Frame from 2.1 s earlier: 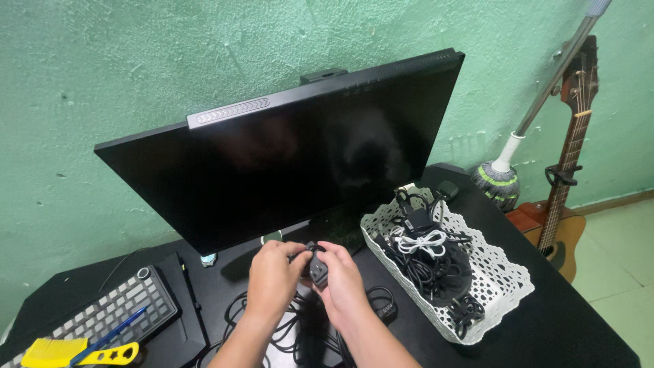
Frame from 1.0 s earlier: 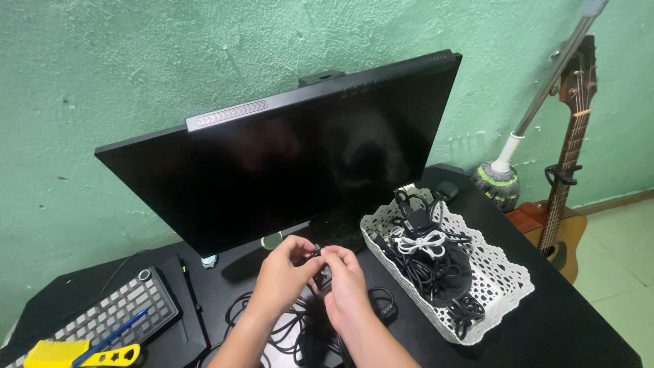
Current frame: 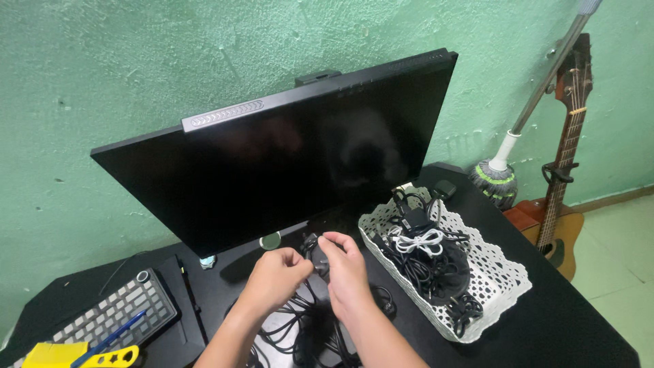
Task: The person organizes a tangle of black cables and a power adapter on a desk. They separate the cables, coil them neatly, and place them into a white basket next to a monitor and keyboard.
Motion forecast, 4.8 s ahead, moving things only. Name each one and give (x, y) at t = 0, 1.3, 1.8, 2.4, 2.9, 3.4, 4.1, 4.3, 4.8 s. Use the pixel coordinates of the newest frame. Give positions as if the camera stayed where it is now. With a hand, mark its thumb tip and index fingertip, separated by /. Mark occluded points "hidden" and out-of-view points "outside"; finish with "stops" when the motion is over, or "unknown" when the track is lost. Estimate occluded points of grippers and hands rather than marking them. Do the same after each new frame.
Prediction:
small black power adapter with wrapped cord: (318, 258) (318, 269) (324, 268) (320, 275) (320, 264) (315, 275) (317, 283) (317, 283) (315, 275)
left hand: (309, 267)/(301, 277) (309, 273)/(299, 258) (298, 276)/(296, 279) (298, 248)/(290, 237) (297, 255)/(304, 243) (298, 254)/(300, 248) (302, 274)/(300, 271) (302, 273)/(300, 271) (318, 261)/(306, 265)
right hand: (323, 240)/(324, 237) (316, 244)/(312, 240) (324, 244)/(317, 243) (321, 247)/(312, 246) (324, 234)/(315, 241) (316, 243)/(305, 255) (323, 245)/(301, 261) (322, 244)/(298, 261) (322, 242)/(309, 250)

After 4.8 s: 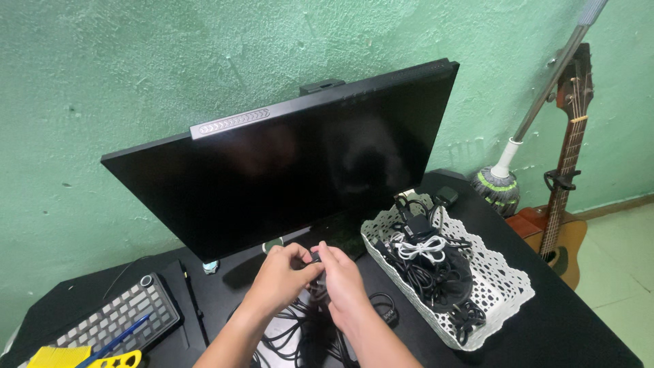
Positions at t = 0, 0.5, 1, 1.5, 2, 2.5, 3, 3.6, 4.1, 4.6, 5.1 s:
small black power adapter with wrapped cord: (318, 278) (318, 271) (324, 263) (331, 264) (328, 261) (314, 267) (298, 286) (268, 294) (265, 303) (275, 308) (295, 301)
left hand: (321, 264)/(309, 268) (317, 259)/(308, 266) (323, 258)/(312, 252) (325, 258)/(323, 251) (327, 257)/(313, 249) (303, 253)/(304, 252) (293, 267)/(297, 269) (277, 283)/(276, 277) (259, 311)/(266, 296) (280, 299)/(279, 285) (294, 293)/(292, 277)
right hand: (324, 246)/(312, 254) (323, 243)/(315, 244) (334, 240)/(323, 242) (348, 239)/(331, 241) (340, 237)/(330, 237) (316, 247)/(314, 237) (300, 259)/(299, 252) (273, 272)/(278, 264) (285, 274)/(278, 271) (294, 276)/(286, 273) (307, 264)/(307, 272)

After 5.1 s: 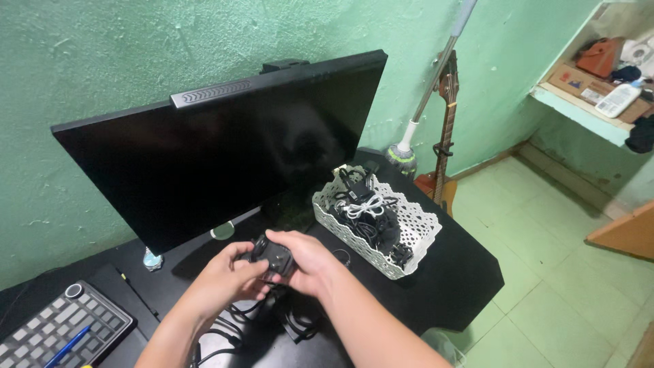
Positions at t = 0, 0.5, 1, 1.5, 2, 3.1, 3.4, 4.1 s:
small black power adapter with wrapped cord: (275, 258) (278, 248) (267, 257) (272, 246) (302, 221) (387, 229) (407, 231) (407, 231)
long black cable with metal plug: (225, 332) (225, 332) (225, 332) (225, 332) (225, 332) (225, 332) (225, 332) (224, 270)
left hand: (264, 259)/(255, 249) (257, 233)/(253, 236) (255, 238)/(259, 236) (260, 232)/(269, 230) (302, 218)/(299, 212) (294, 217)/(304, 226) (219, 244)/(229, 244) (218, 260)/(213, 250)
right hand: (272, 231)/(272, 239) (282, 224)/(272, 230) (278, 220)/(270, 219) (277, 223)/(274, 216) (314, 213)/(312, 208) (368, 198)/(366, 195) (294, 231)/(296, 226) (237, 246)/(229, 250)

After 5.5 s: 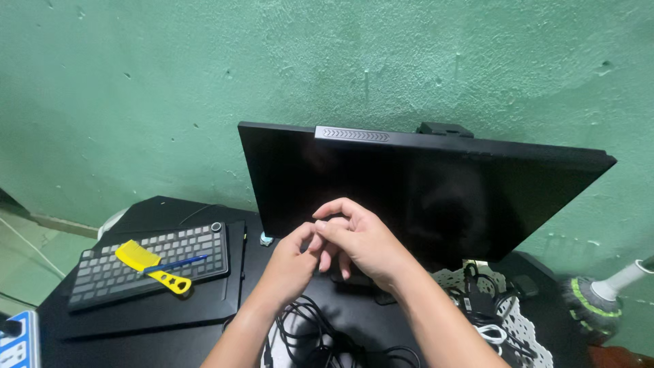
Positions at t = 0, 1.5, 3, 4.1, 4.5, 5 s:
long black cable with metal plug: (312, 261) (228, 144) (171, 179) (214, 203) (211, 180) (206, 166)
left hand: (324, 238)/(331, 240) (220, 144)/(251, 161) (148, 119)/(177, 142) (239, 150)/(256, 217) (253, 168)/(266, 205) (236, 151)/(242, 170)
right hand: (321, 224)/(317, 220) (274, 176)/(259, 180) (260, 241)/(263, 254) (238, 184)/(251, 184) (243, 176)/(260, 174) (267, 177)/(267, 188)

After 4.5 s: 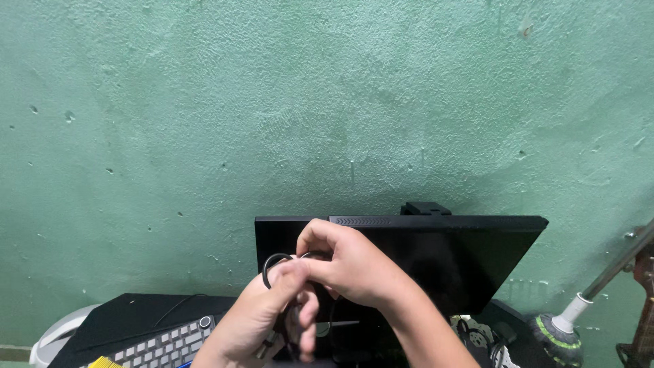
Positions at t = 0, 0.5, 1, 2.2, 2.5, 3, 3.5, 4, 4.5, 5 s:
long black cable with metal plug: (286, 276) (267, 261) (269, 309) (273, 343) (256, 351) (275, 337) (286, 303) (260, 302) (293, 279) (312, 285)
left hand: (299, 257)/(309, 289) (272, 240)/(277, 257) (284, 281)/(280, 299) (289, 335)/(281, 352) (237, 323)/(249, 335) (260, 319)/(265, 331) (280, 275)/(288, 289) (239, 239)/(255, 243) (247, 244)/(262, 256) (303, 291)/(298, 319)
right hand: (291, 265)/(301, 261) (304, 262)/(301, 271) (282, 324)/(283, 319) outside/(313, 358) (336, 318)/(341, 313) (355, 336)/(362, 338) (329, 295)/(329, 308) (308, 311)/(295, 269) (323, 297)/(319, 307) (326, 282)/(319, 291)

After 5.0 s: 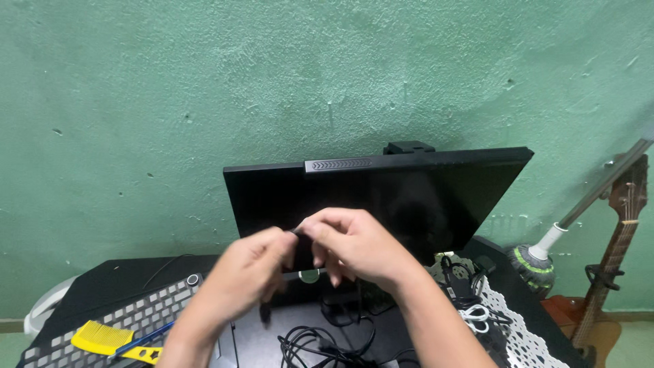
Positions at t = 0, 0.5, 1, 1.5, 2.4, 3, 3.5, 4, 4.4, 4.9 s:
long black cable with metal plug: (296, 233) (286, 251) (288, 238) (296, 227) (298, 230) (302, 230) (293, 235) (299, 247) (278, 247) (280, 231)
left hand: (287, 240)/(285, 267) (266, 235)/(260, 236) (278, 221)/(279, 225) (291, 216)/(289, 220) (284, 203)/(286, 202) (293, 217)/(295, 219) (271, 204)/(277, 211) (285, 213)/(292, 217) (217, 197)/(227, 194) (278, 213)/(287, 238)
right hand: (310, 227)/(304, 238) (313, 260)/(317, 271) (299, 240)/(296, 254) (301, 227)/(300, 243) (308, 238)/(303, 252) (313, 233)/(312, 248) (310, 246)/(301, 256) (306, 249)/(297, 261) (315, 275)/(312, 290) (288, 230)/(281, 217)

